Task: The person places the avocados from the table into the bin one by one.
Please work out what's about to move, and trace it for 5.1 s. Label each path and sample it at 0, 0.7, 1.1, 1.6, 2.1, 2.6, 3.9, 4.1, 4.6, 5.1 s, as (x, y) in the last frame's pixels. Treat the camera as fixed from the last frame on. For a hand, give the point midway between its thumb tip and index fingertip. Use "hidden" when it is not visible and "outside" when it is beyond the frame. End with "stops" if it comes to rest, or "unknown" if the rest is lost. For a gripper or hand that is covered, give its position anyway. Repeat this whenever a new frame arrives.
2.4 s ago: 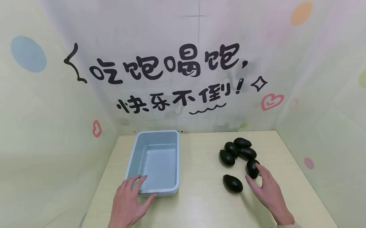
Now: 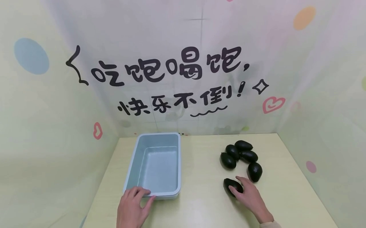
dark green avocado: (233, 187) (232, 189) (234, 187) (238, 182) (239, 178) (240, 175) (233, 167) (230, 166) (225, 164) (218, 161)
right hand: (228, 181) (225, 186) (227, 185) (231, 180) (232, 176) (232, 173) (226, 165) (223, 165) (218, 162) (211, 160)

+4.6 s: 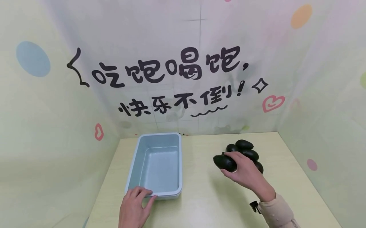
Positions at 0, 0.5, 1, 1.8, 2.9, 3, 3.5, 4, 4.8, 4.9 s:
dark green avocado: (225, 163) (219, 161) (215, 160) (201, 164) (184, 171) (183, 172) (178, 175) (175, 175) (165, 177) (165, 178)
right hand: (218, 161) (211, 159) (207, 159) (193, 163) (176, 171) (175, 172) (170, 175) (167, 175) (158, 178) (158, 179)

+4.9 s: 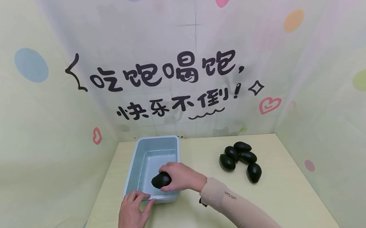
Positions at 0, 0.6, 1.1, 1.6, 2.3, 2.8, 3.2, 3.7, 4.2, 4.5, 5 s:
dark green avocado: (162, 180) (161, 181) (164, 180) (162, 168) stops
right hand: (156, 181) (155, 182) (158, 182) (159, 180) (162, 176) (165, 174) (166, 173) (171, 170) (175, 170) (177, 168) (183, 170)

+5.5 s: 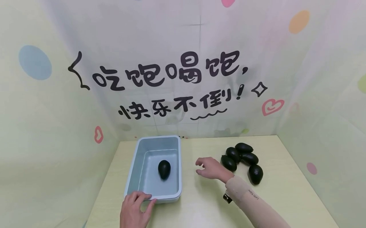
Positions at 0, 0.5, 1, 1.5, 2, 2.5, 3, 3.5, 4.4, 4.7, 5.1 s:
dark green avocado: (229, 163) (229, 163) (228, 162) (227, 161) (226, 161) (225, 162) (226, 162) (226, 161) (222, 159) (221, 158) (220, 157)
right hand: (191, 169) (196, 166) (205, 161) (214, 159) (218, 159) (218, 160) (219, 161) (218, 160) (216, 159) (215, 158) (212, 156)

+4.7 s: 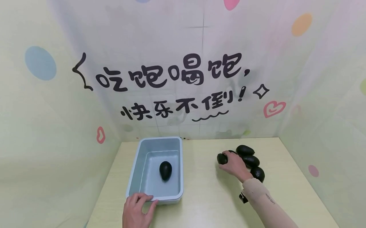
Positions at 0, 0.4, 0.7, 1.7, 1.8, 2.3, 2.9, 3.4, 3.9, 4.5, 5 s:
dark green avocado: (223, 159) (222, 158) (218, 158) (207, 156) (206, 156) (199, 157) (193, 155) (189, 154) (182, 158) (174, 168) (169, 175)
right hand: (216, 159) (214, 158) (211, 157) (199, 156) (198, 156) (190, 158) (185, 157) (181, 156) (175, 160) (167, 170) (162, 176)

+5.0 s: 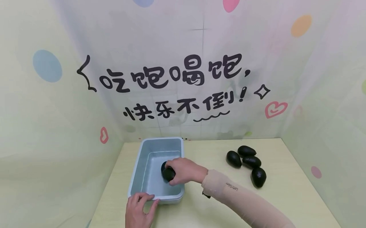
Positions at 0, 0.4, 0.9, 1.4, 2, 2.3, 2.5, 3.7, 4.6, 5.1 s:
dark green avocado: (170, 174) (167, 177) (166, 180) (165, 180) (165, 190) stops
right hand: (163, 176) (161, 179) (159, 181) (160, 182) (161, 182) (162, 181) (162, 178) (173, 169) (177, 164) (183, 165)

